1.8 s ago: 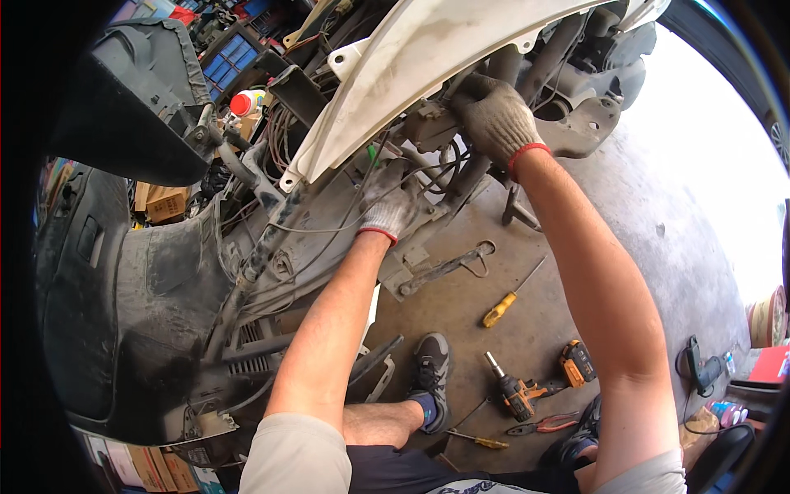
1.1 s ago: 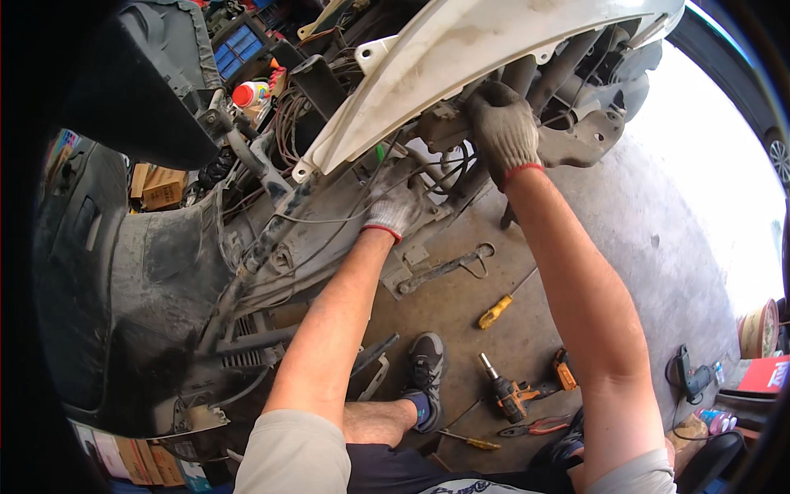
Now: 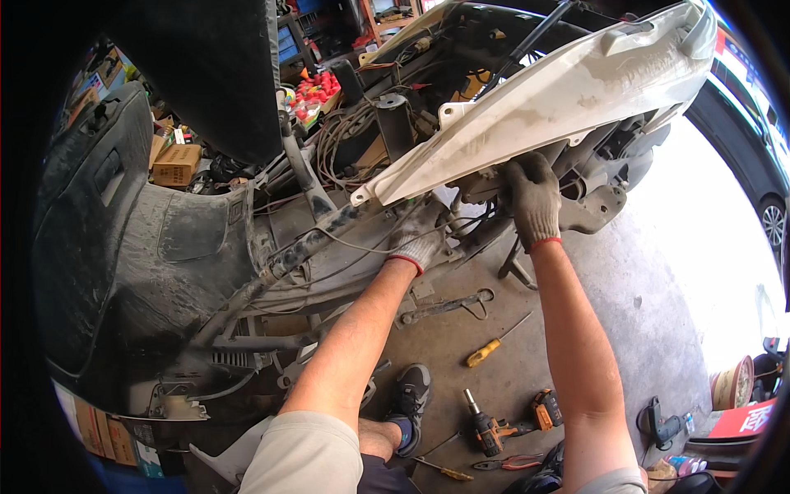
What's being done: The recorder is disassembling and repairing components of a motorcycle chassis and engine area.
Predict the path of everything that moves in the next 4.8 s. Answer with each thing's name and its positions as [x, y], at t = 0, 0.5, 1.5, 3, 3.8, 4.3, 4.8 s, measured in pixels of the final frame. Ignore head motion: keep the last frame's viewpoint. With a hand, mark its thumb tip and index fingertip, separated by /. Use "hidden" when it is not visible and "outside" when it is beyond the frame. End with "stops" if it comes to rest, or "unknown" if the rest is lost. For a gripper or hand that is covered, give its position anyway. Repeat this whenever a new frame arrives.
left hand: [438, 222]/[442, 205] [443, 221]/[442, 207] [443, 221]/[438, 206] [516, 159]/[521, 153] [518, 165]/[524, 162] [516, 161]/[524, 151] [513, 183]/[501, 170]
right hand: [510, 165]/[512, 163] [529, 168]/[533, 152] [530, 170]/[524, 154] [529, 179]/[534, 167] [536, 174]/[544, 167] [520, 161]/[530, 159] [527, 170]/[524, 161]

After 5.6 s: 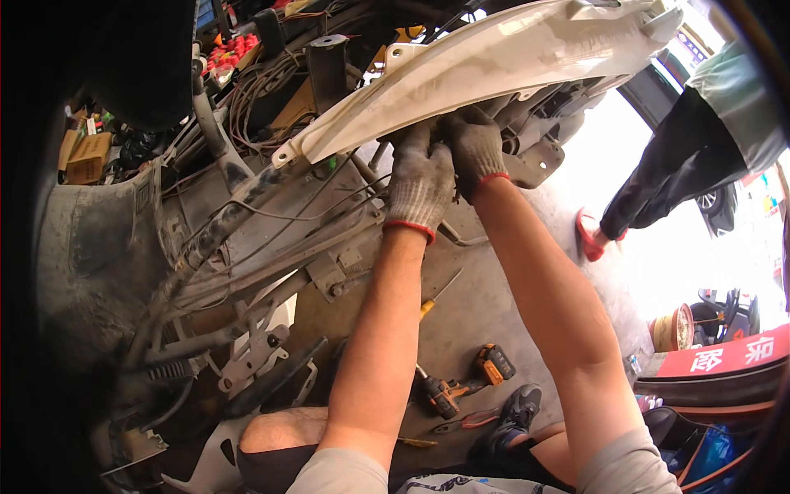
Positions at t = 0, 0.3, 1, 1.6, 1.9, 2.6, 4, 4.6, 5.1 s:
red-handled pliers: [467, 421] [467, 421] [467, 421] [467, 421] [467, 421] [467, 421] [511, 195] [503, 156] [495, 160]
left hand: [438, 145]/[440, 128] [439, 142]/[441, 110] [436, 160]/[440, 147] [438, 162]/[436, 156] [444, 157]/[439, 154] [496, 295]/[494, 277] [527, 206]/[532, 239] [475, 141]/[504, 163] [465, 138]/[493, 158]
right hand: [445, 117]/[440, 115] [452, 117]/[451, 115] [443, 115]/[450, 110] [438, 126]/[438, 114] [458, 120]/[451, 124] [487, 413]/[486, 398] [515, 242]/[514, 243] [489, 176]/[503, 169] [479, 176]/[504, 180]

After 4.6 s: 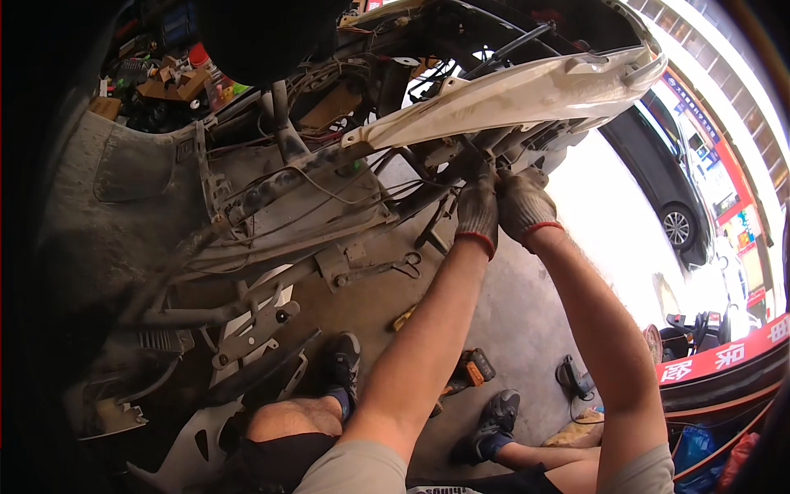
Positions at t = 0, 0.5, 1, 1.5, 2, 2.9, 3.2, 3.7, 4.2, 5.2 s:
left hand: [484, 159]/[502, 180] [477, 155]/[496, 173] [495, 164]/[499, 180] [497, 154]/[502, 172] [500, 140]/[498, 152] [503, 151]/[510, 163] [500, 153]/[503, 165] [497, 152]/[496, 165] [495, 165]/[494, 171] [502, 159]/[509, 165]
right hand: [491, 187]/[501, 184] [485, 185]/[502, 192] [497, 187]/[502, 183] [490, 184]/[498, 176] [506, 177]/[511, 164] [493, 180]/[505, 167] [495, 188]/[500, 171] [507, 198]/[497, 173] [494, 193]/[504, 185] [498, 198]/[508, 212]

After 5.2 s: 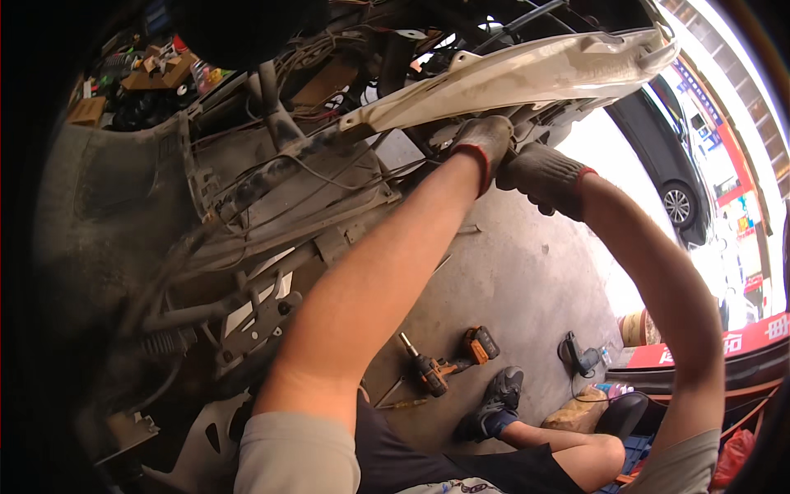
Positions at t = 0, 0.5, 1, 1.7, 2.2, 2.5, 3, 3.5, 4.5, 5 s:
red-handled pliers: hidden hidden hidden hidden hidden hidden hidden hidden [508, 185] [495, 164]
left hand: [511, 138]/[518, 144] [499, 133]/[486, 150] [509, 126]/[497, 142] [513, 134]/[488, 137] [511, 143]/[484, 140] [520, 119]/[524, 131] [528, 100]/[520, 120] [529, 100]/[487, 106] [506, 176]/[492, 181] [454, 164]/[442, 165]
right hand: [508, 180]/[518, 194] [495, 191]/[502, 181] [506, 185]/[509, 173] [510, 176]/[514, 173] [495, 181]/[506, 168] [503, 187]/[505, 178] [511, 174]/[514, 157] [504, 179]/[510, 172] [518, 219]/[513, 212] [511, 188]/[508, 178]

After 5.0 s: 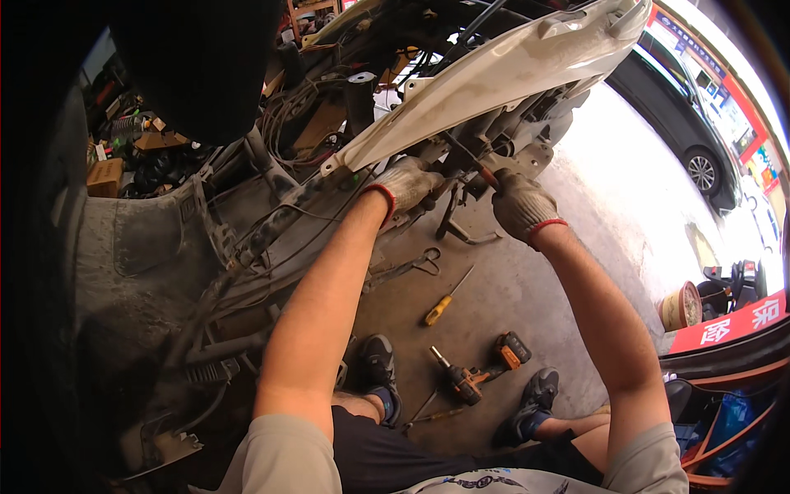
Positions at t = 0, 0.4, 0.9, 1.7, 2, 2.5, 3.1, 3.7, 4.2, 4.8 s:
red-handled pliers: [486, 173] [476, 181] [481, 206] [473, 321] stops
yellow-handled long screwdriver: [443, 304] [443, 304] [443, 304] [443, 302] [472, 287] [510, 245] [502, 212] [522, 175] [487, 201] [498, 198]
left hand: [444, 182]/[437, 184] [418, 175]/[411, 183] [416, 171]/[409, 181] [416, 189]/[398, 166] [425, 191]/[389, 142] [433, 153]/[380, 128] [439, 151]/[382, 130] [442, 145]/[391, 126] [432, 148]/[394, 124] [436, 147]/[397, 121]
right hand: [504, 194]/[503, 184] [483, 212]/[493, 190] [488, 240]/[488, 212] [425, 317]/[430, 310] [462, 305]/[468, 297] [510, 284]/[520, 249] [505, 252]/[508, 212] [539, 213]/[529, 175] [492, 238]/[495, 201] [512, 231]/[511, 197]

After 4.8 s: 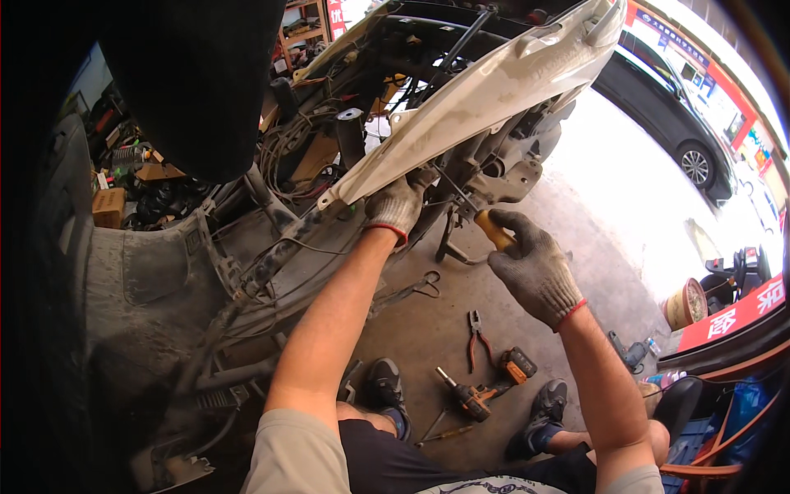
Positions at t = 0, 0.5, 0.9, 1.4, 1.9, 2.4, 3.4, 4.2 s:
yellow-handled long screwdriver: [485, 220] [476, 215] [458, 235] [481, 213] [486, 213] [467, 227] [493, 212] [490, 208]
right hand: [503, 250]/[500, 217] [498, 240]/[492, 209] [467, 267]/[475, 229] [505, 243]/[501, 212] [514, 240]/[507, 207] [480, 255]/[483, 221] [521, 240]/[514, 207] [520, 236]/[512, 206]

